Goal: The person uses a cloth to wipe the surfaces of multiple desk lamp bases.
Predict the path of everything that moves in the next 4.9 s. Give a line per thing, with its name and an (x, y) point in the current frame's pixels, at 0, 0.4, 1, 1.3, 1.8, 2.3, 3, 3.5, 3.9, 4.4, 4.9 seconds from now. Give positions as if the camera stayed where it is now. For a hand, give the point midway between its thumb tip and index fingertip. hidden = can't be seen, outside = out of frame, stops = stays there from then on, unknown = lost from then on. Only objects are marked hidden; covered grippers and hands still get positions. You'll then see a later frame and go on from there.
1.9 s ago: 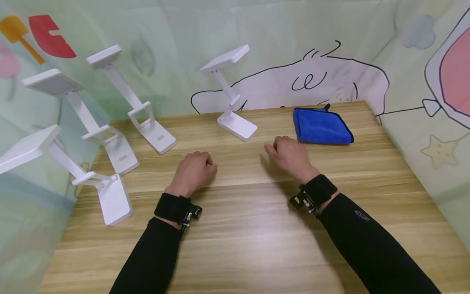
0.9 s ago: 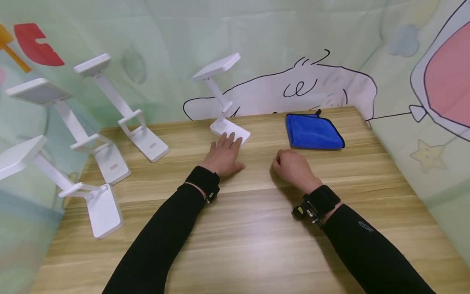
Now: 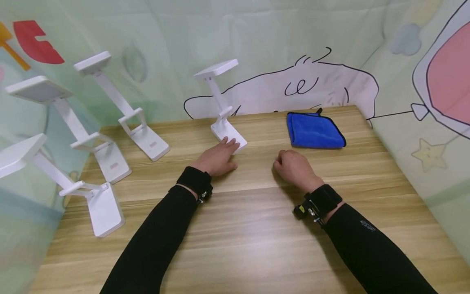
white folding desk lamp: (223, 105) (221, 115) (221, 121) (220, 121) (220, 123) (220, 123) (225, 124) (227, 124) (227, 124) (231, 123) (237, 129)
blue cloth with black trim: (314, 131) (314, 131) (314, 131) (314, 131) (314, 127) (310, 135) (297, 148) (292, 148) (289, 149) (283, 152) (247, 152)
left hand: (244, 154) (237, 163) (233, 166) (232, 167) (229, 167) (226, 168) (231, 171) (232, 170) (230, 159) (234, 153) (239, 159)
right hand: (283, 163) (283, 164) (284, 164) (285, 162) (305, 138) (300, 149) (293, 151) (293, 155) (291, 154) (287, 156) (255, 154)

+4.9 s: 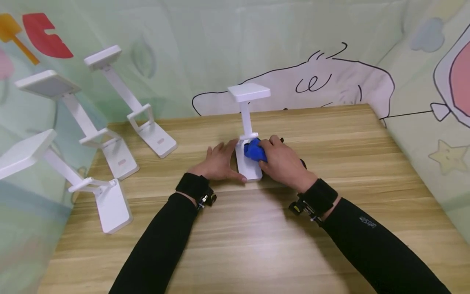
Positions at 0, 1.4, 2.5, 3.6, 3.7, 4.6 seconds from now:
blue cloth with black trim: (257, 151) (254, 146) (255, 151) (251, 153) (255, 153) (259, 129)
left hand: (248, 158) (246, 157) (246, 156) (248, 159) (247, 159) (252, 168)
right hand: (265, 153) (246, 155) (259, 153) (253, 157) (259, 156) (257, 138)

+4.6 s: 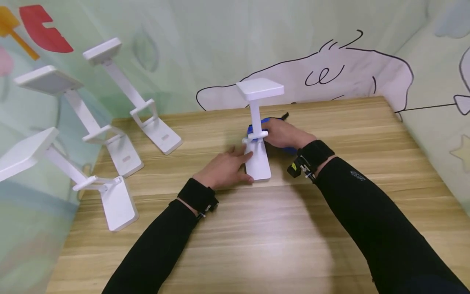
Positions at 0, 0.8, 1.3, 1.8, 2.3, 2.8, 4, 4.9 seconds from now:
blue cloth with black trim: (266, 125) (285, 138) (275, 145) (273, 170) (269, 151) (275, 150) (291, 149) (274, 174)
right hand: (264, 135) (276, 147) (277, 151) (271, 173) (264, 160) (276, 159) (277, 157) (262, 191)

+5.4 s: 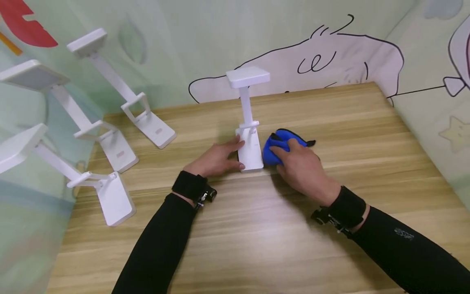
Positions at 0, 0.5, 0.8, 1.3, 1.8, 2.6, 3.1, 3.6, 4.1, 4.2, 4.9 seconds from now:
blue cloth with black trim: (281, 143) (263, 132) (265, 133) (269, 153) (272, 124) (276, 173) (267, 195) (257, 165) (220, 158) (208, 148) (239, 122)
left hand: (250, 153) (251, 153) (250, 154) (251, 154) (250, 154) (251, 154) (251, 154) (259, 145) (231, 148) (216, 141) (243, 126)
right hand: (278, 159) (260, 148) (261, 144) (272, 162) (268, 133) (276, 184) (266, 191) (267, 148) (253, 161) (260, 162) (260, 163)

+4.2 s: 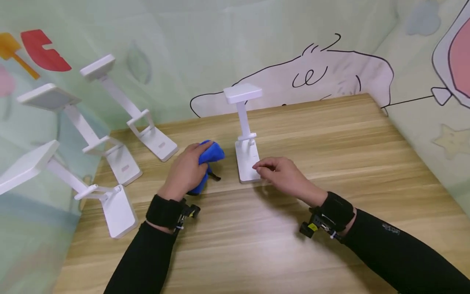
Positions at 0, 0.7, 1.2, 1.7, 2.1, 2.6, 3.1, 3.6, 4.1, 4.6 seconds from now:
blue cloth with black trim: (208, 158) (238, 133) (227, 134) (233, 150) (237, 165) (246, 154) (239, 158) (243, 178) (236, 153) (241, 176)
left hand: (215, 151) (242, 137) (235, 142) (239, 147) (241, 164) (251, 160) (245, 162) (245, 185) (240, 150) (254, 184)

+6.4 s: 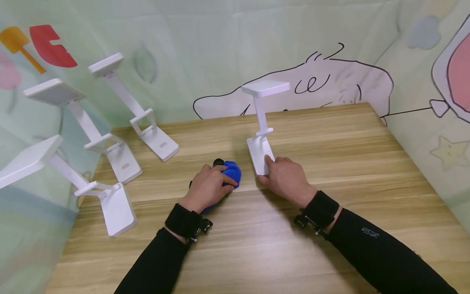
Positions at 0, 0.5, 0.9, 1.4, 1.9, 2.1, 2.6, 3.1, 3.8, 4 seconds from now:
white folding desk lamp: (263, 123) (289, 113) (301, 107) (322, 99) (333, 96) stops
blue cloth with black trim: (229, 174) (229, 173) (230, 174) (230, 174) (229, 173) (229, 173) (230, 177) (220, 172) (242, 164) (248, 164)
left hand: (240, 186) (240, 186) (240, 186) (240, 185) (240, 185) (240, 186) (234, 181) (224, 166) (237, 149) (248, 149)
right hand: (268, 169) (289, 156) (299, 151) (315, 146) (324, 143) (325, 142) (326, 148) (309, 146) (265, 148) (256, 154)

